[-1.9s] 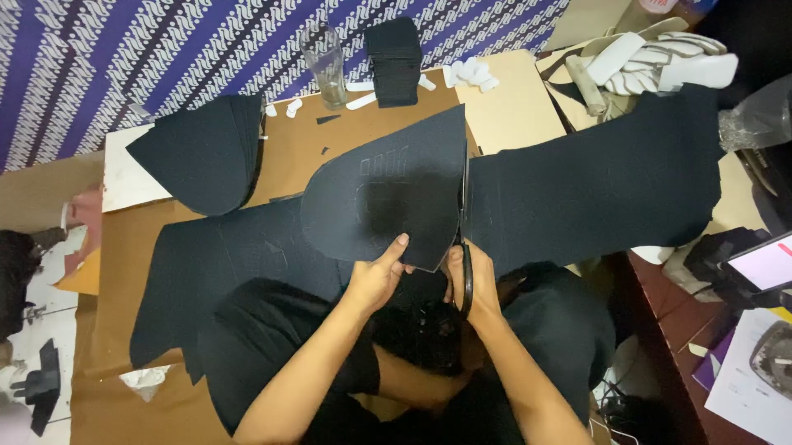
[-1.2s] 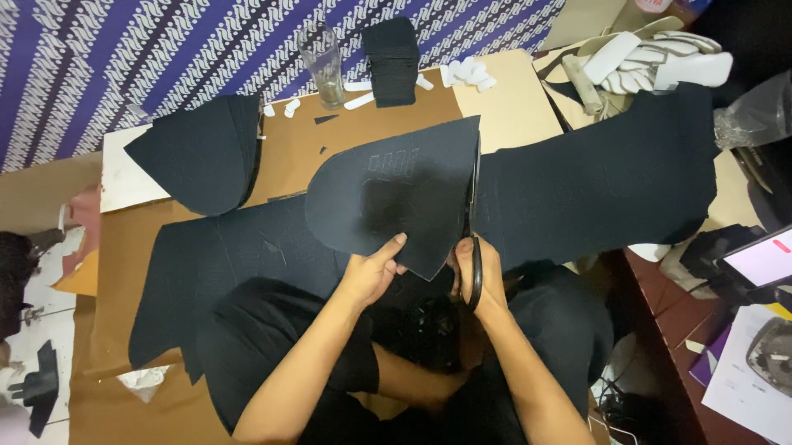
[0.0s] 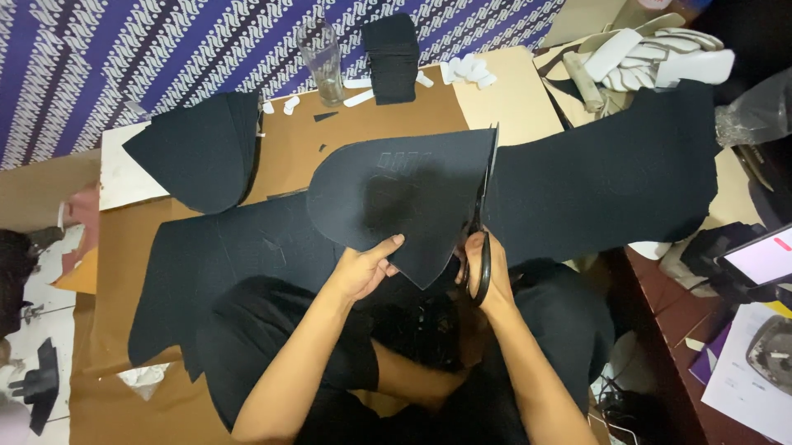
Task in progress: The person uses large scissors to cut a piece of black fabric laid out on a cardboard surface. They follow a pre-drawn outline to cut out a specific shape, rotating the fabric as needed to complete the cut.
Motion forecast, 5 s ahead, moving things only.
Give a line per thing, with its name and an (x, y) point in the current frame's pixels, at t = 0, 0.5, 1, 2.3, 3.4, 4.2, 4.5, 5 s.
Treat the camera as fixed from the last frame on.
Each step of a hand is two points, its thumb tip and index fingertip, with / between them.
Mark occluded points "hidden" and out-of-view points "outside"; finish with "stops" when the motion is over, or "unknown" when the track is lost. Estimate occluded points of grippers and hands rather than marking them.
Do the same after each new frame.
large black-handled scissors: (480, 220) (482, 219) (481, 221) (508, 210) (515, 212) (516, 202) (496, 198) (489, 197)
rounded black fabric piece: (408, 203) (410, 205) (406, 204) (392, 181) (387, 189) (303, 154) (178, 152) (195, 153)
left hand: (404, 239)/(400, 230) (401, 242)/(399, 235) (395, 240)/(394, 220) (331, 194)/(332, 176) (330, 188)/(330, 172) (292, 213)/(273, 199) (205, 198)/(184, 204) (212, 191)/(190, 206)
right hand: (471, 234)/(456, 258) (474, 242)/(461, 257) (472, 243)/(464, 263) (451, 223)/(470, 218) (455, 221)/(470, 215) (480, 204)/(492, 205) (464, 212)/(477, 212) (459, 216)/(472, 218)

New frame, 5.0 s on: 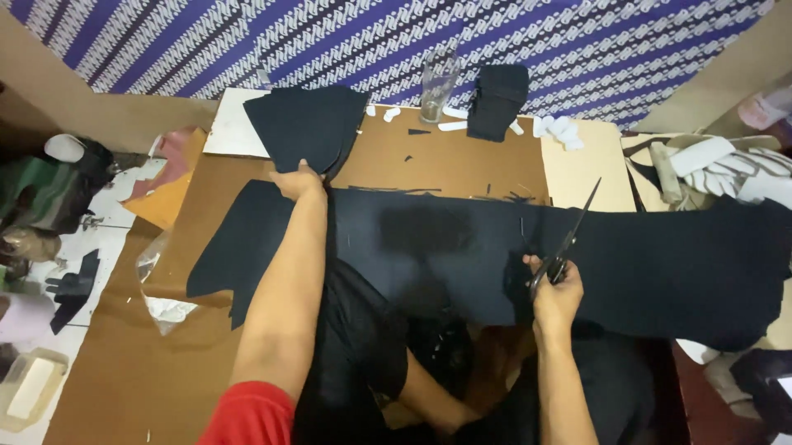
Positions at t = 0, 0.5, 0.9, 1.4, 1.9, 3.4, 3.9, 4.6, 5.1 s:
large black-handled scissors: (566, 247) (554, 253) (561, 266) (510, 239) (553, 262) (558, 244) (548, 255) (481, 273) (478, 272)
black fabric piece with chalk outline: (455, 260) (455, 260) (455, 260) (455, 260) (470, 260) (491, 239) (445, 182) (399, 177) (396, 176)
left hand: (301, 164)/(276, 171) (314, 166)/(284, 184) (500, 277)/(516, 246) (395, 228)/(396, 231) (475, 241)/(471, 208) (457, 240)/(466, 214) (454, 218)/(434, 207) (439, 210)/(440, 211) (430, 217)/(438, 224)
right hand: (531, 256)/(541, 262) (526, 258)/(531, 265) (540, 264)/(550, 270) (512, 259)/(522, 250) (535, 269)/(538, 271) (514, 245)/(544, 261) (495, 256)/(520, 259) (471, 288)/(458, 288) (472, 284)/(455, 295)

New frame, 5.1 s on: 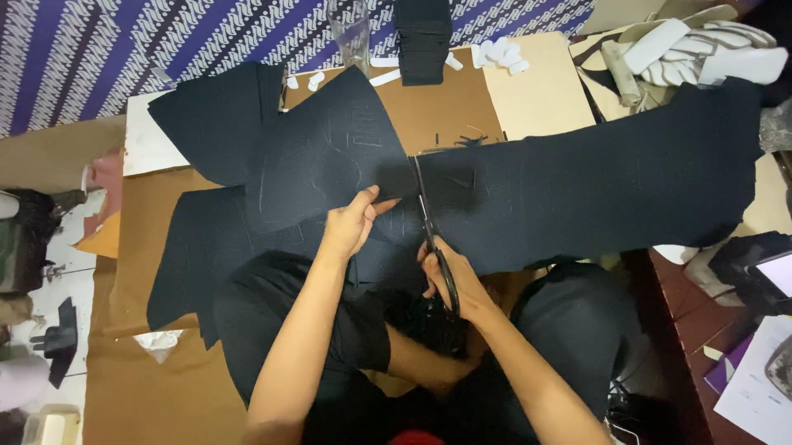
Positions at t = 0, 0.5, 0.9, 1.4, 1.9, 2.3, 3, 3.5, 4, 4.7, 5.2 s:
large black-handled scissors: (431, 235) (429, 235) (433, 232) (536, 200) (538, 188) (537, 190) (492, 193) (492, 192) (485, 211) (519, 200) (530, 205)
black fabric piece with chalk outline: (328, 153) (328, 152) (334, 155) (441, 206) (406, 188) (430, 186) (412, 177) (412, 176) (394, 171) (398, 209) (409, 161)
left hand: (374, 188)/(388, 192) (370, 191)/(385, 193) (375, 196)/(383, 192) (402, 250)/(413, 229) (387, 230)/(391, 211) (404, 216)/(403, 200) (382, 201)/(378, 196) (387, 202)/(384, 215) (367, 191)/(339, 166) (360, 204)/(341, 168) (399, 261)/(381, 258)
right hand: (425, 251)/(416, 263) (422, 253)/(424, 278) (425, 252)/(431, 276) (521, 183)/(493, 197) (480, 196)/(496, 190) (482, 192)/(502, 190) (480, 197)/(464, 199) (482, 197)/(461, 205) (472, 220)/(469, 245) (504, 205)/(484, 221) (460, 205)/(484, 201)

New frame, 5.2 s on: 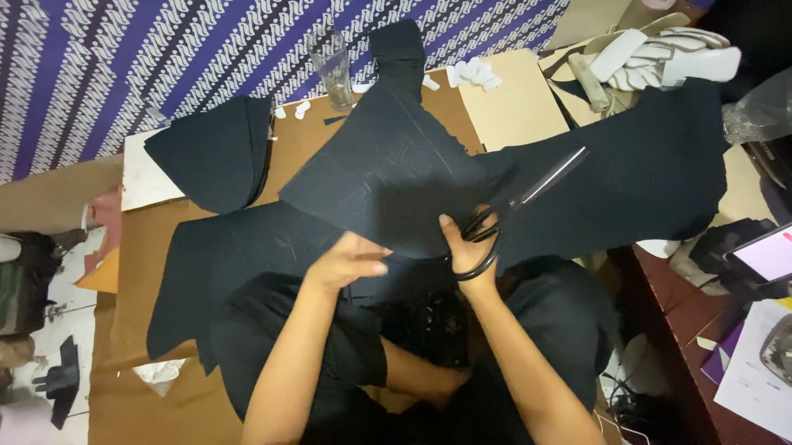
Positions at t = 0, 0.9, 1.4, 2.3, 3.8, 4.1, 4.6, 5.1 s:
large black-handled scissors: (507, 210) (419, 240) (419, 240) (426, 240) (424, 238) (433, 237) (435, 232) (446, 220)
black fabric piece with chalk outline: (390, 177) (349, 185) (349, 188) (361, 183) (347, 156) (361, 166) (364, 167) (381, 180)
left hand: (387, 274)/(369, 272) (383, 221)/(370, 191) (385, 225)/(374, 195) (381, 234)/(376, 204) (355, 211)/(338, 182) (360, 218)/(348, 188) (362, 219)/(350, 187) (375, 230)/(366, 195)
right hand: (440, 215)/(464, 210) (411, 253)/(398, 261) (412, 254)/(405, 274) (416, 255)/(417, 280) (412, 263)/(423, 280) (423, 255)/(424, 274) (429, 251)/(424, 275) (434, 248)/(432, 257)

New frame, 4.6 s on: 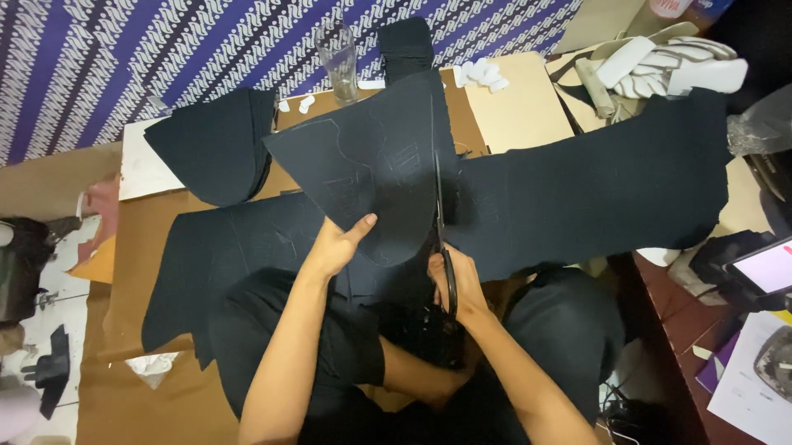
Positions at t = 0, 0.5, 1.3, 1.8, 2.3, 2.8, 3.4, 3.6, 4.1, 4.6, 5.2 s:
large black-handled scissors: (441, 232) (451, 221) (464, 218) (468, 218) (477, 216) (500, 210) (475, 210) (450, 223) (406, 247) stops
black fabric piece with chalk outline: (371, 164) (388, 178) (398, 194) (402, 197) (409, 210) (399, 216) (401, 206) (359, 179) (330, 166) (334, 168) (339, 168)
left hand: (368, 216)/(357, 184) (381, 228)/(372, 193) (387, 236)/(384, 201) (384, 237)/(383, 204) (389, 246)/(387, 211) (369, 251)/(373, 218) (415, 229)/(410, 215) (382, 210)/(367, 200) (374, 193)/(360, 180) (381, 198)/(373, 194) (381, 198)/(374, 188)
right hand: (435, 251)/(428, 275) (439, 248)/(435, 257) (457, 238)/(447, 233) (455, 236)/(449, 255) (465, 230)/(456, 248) (481, 213)/(469, 238) (426, 227)/(430, 223) (427, 232)/(420, 237) (397, 266)/(394, 277) (398, 263)/(399, 280) (401, 265)/(397, 283)

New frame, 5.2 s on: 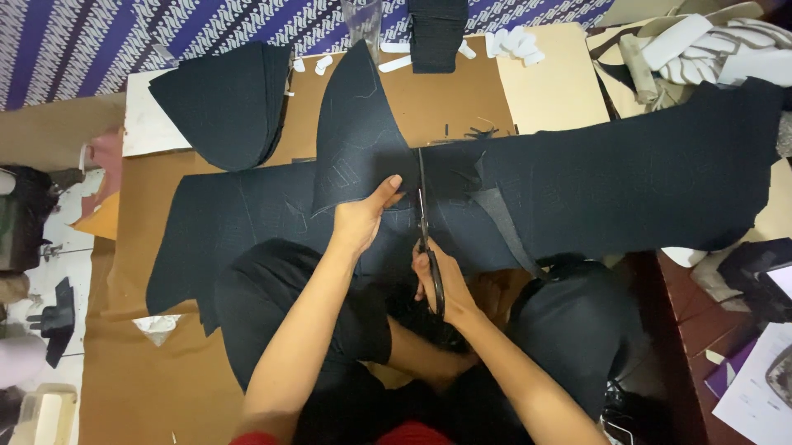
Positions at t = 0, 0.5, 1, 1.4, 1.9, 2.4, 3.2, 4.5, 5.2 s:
large black-handled scissors: (424, 230) (425, 229) (424, 229) (426, 229) (428, 229) (428, 231) (431, 230) (436, 225) (445, 224)
black fabric piece with chalk outline: (356, 140) (362, 140) (368, 143) (372, 143) (374, 146) (376, 147) (376, 142) (379, 144) (388, 140)
left hand: (399, 177)/(393, 165) (402, 174)/(393, 161) (400, 184)/(390, 164) (403, 187)/(393, 166) (405, 187)/(395, 167) (401, 190)/(391, 166) (400, 187)/(386, 157) (406, 194)/(403, 174) (388, 194)/(390, 178)
right hand: (417, 249)/(409, 266) (415, 252)/(412, 272) (412, 255)/(411, 262) (414, 255)/(410, 270) (422, 251)/(414, 271) (418, 255)/(420, 278) (420, 254)/(421, 273) (422, 250)/(426, 274) (439, 233)/(435, 264)

